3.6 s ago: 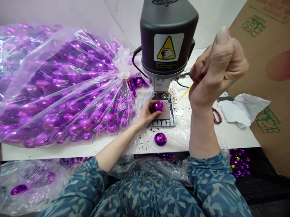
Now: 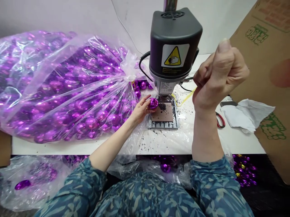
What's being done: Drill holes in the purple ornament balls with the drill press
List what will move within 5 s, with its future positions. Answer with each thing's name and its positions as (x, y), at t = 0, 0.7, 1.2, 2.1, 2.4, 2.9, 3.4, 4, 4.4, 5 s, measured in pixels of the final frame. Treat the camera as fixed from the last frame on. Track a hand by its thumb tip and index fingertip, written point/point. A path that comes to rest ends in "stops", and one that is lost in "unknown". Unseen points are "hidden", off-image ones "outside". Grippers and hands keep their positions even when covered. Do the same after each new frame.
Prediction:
drill press feed lever: (189, 78) (189, 79) (189, 80) (188, 83) (188, 85) (188, 84) (188, 80) (189, 78) (189, 80) (189, 81)
purple ornament ball: (153, 104) (162, 107) (163, 109) (162, 109) (162, 109) (162, 109) (159, 116) (168, 141) (168, 141) hidden
purple ornament ball: hidden (143, 94) (143, 94) (143, 94) (143, 94) (143, 94) (143, 94) (151, 97) (156, 104) (161, 107)
left hand: (151, 99)/(152, 96) (162, 110)/(158, 102) (166, 114)/(161, 105) (166, 114)/(161, 105) (166, 114)/(161, 105) (166, 114)/(161, 105) (156, 111)/(154, 107) (152, 94)/(153, 91) (154, 100)/(155, 97) (162, 110)/(159, 102)
right hand: (240, 41)/(210, 75) (228, 45)/(206, 76) (237, 47)/(207, 78) (213, 78)/(207, 102) (205, 88)/(200, 104) (210, 83)/(199, 103) (221, 52)/(205, 85) (236, 52)/(207, 85) (236, 52)/(207, 84) (231, 58)/(204, 84)

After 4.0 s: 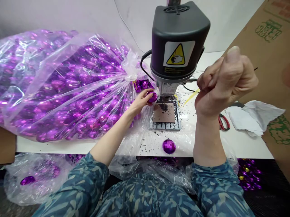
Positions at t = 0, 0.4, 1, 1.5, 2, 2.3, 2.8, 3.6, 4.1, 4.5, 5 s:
drill press feed lever: (193, 80) (193, 81) (193, 82) (196, 76) (195, 74) (192, 81) (190, 84) (192, 85) (193, 81) stops
purple ornament ball: (152, 97) (157, 105) (162, 108) (162, 108) (164, 110) (164, 111) (164, 110) (164, 110) (163, 115) (160, 139) hidden
left hand: (154, 94)/(154, 91) (155, 100)/(157, 98) (164, 111)/(161, 102) (163, 111)/(161, 102) (167, 115)/(163, 105) (167, 114)/(163, 105) (167, 115)/(164, 105) (167, 115)/(164, 105) (166, 122)/(161, 111) (147, 97)/(150, 93) (141, 92)/(143, 86)
right hand: (250, 50)/(213, 87) (250, 50)/(213, 86) (243, 58)/(210, 86) outside/(222, 45) (235, 4)/(225, 45) (240, 49)/(211, 81) (230, 75)/(210, 103) (207, 98)/(205, 109) (237, 36)/(210, 78) (236, 40)/(212, 80) (238, 41)/(210, 80)

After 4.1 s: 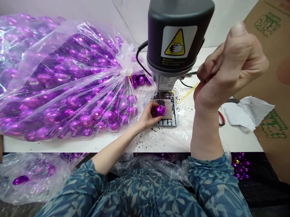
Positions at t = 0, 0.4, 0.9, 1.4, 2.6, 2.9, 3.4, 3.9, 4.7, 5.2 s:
drill press feed lever: (193, 74) (192, 72) (193, 71) (194, 73) (192, 75) (190, 76) (190, 78) (190, 81) (192, 72) (192, 72)
purple ornament ball: (160, 111) (157, 136) hidden hidden hidden hidden hidden hidden hidden hidden
purple ornament ball: hidden hidden hidden (151, 100) (162, 107) (161, 106) (161, 107) (160, 106) (158, 133) (158, 133)
left hand: (164, 118)/(159, 107) (144, 93)/(147, 89) (138, 88)/(140, 81) (152, 96)/(153, 93) (165, 112)/(161, 102) (164, 112)/(161, 102) (164, 112)/(161, 102) (164, 112)/(161, 102) (144, 93)/(147, 90) unknown
right hand: (246, 19)/(211, 71) (242, 26)/(212, 73) (246, 26)/(211, 73) (252, 27)/(213, 74) (261, 39)/(215, 83) (245, 55)/(213, 93) (219, 78)/(204, 100) (205, 95)/(201, 105) (244, 27)/(212, 80) (244, 30)/(212, 78)

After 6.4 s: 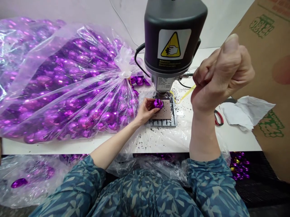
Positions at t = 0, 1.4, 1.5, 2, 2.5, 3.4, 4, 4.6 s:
purple ornament ball: (158, 104) (159, 106) (159, 106) (158, 108) (153, 152) hidden hidden hidden
purple ornament ball: hidden hidden hidden hidden hidden (144, 97) (151, 100) (160, 105)
left hand: (161, 108)/(154, 101) (164, 111)/(159, 103) (164, 111)/(159, 103) (162, 114)/(157, 105) (145, 90)/(149, 87) (144, 92)/(148, 93) (154, 102)/(149, 98) (160, 111)/(156, 101)
right hand: (243, 38)/(208, 77) (205, 87)/(200, 100) (204, 89)/(200, 101) (236, 28)/(207, 81) (236, 27)/(207, 79) (238, 35)/(208, 82) (239, 40)/(209, 81) (246, 44)/(211, 81)

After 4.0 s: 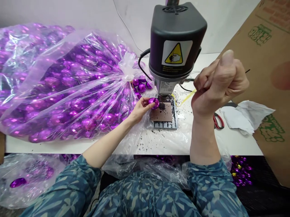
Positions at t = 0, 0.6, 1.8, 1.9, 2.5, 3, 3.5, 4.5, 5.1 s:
purple ornament ball: (154, 103) (162, 107) (161, 110) (161, 110) (161, 109) (156, 111) (156, 111) (156, 111) hidden
left hand: (156, 104)/(151, 100) (162, 113)/(158, 104) (164, 115)/(161, 105) (164, 115)/(161, 105) (163, 116)/(160, 106) (145, 96)/(149, 91) unknown
right hand: (235, 52)/(209, 86) (240, 56)/(211, 86) (211, 86)/(202, 103) (206, 90)/(202, 105) (219, 68)/(204, 98) (230, 45)/(207, 86) (232, 46)/(208, 85) (233, 47)/(210, 87) (247, 51)/(212, 86)

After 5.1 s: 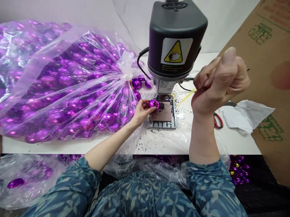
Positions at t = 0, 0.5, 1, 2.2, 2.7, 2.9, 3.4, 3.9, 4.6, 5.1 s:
drill press feed lever: (189, 78) (191, 77) (191, 77) (188, 85) (189, 80) stops
purple ornament ball: (154, 105) (158, 107) (161, 109) (161, 108) (161, 110) (166, 121) stops
purple ornament ball: (137, 96) (137, 96) (137, 96) (137, 96) (137, 96) (137, 96) (137, 95) (154, 101) (156, 103) (160, 106)
left hand: (157, 106)/(149, 102) (160, 111)/(155, 103) (164, 113)/(160, 104) (164, 113)/(160, 104) (164, 116)/(159, 108) (155, 110)/(154, 105) (143, 98)/(143, 97) (152, 97)/(152, 95) (158, 103)/(156, 97) (160, 111)/(157, 102)
right hand: (249, 49)/(212, 85) (262, 29)/(215, 69) (255, 32)/(214, 66) (205, 94)/(201, 107) (240, 46)/(208, 89) (246, 42)/(210, 85) (243, 46)/(211, 86) (239, 46)/(208, 86) (251, 54)/(208, 85) (240, 54)/(207, 86)

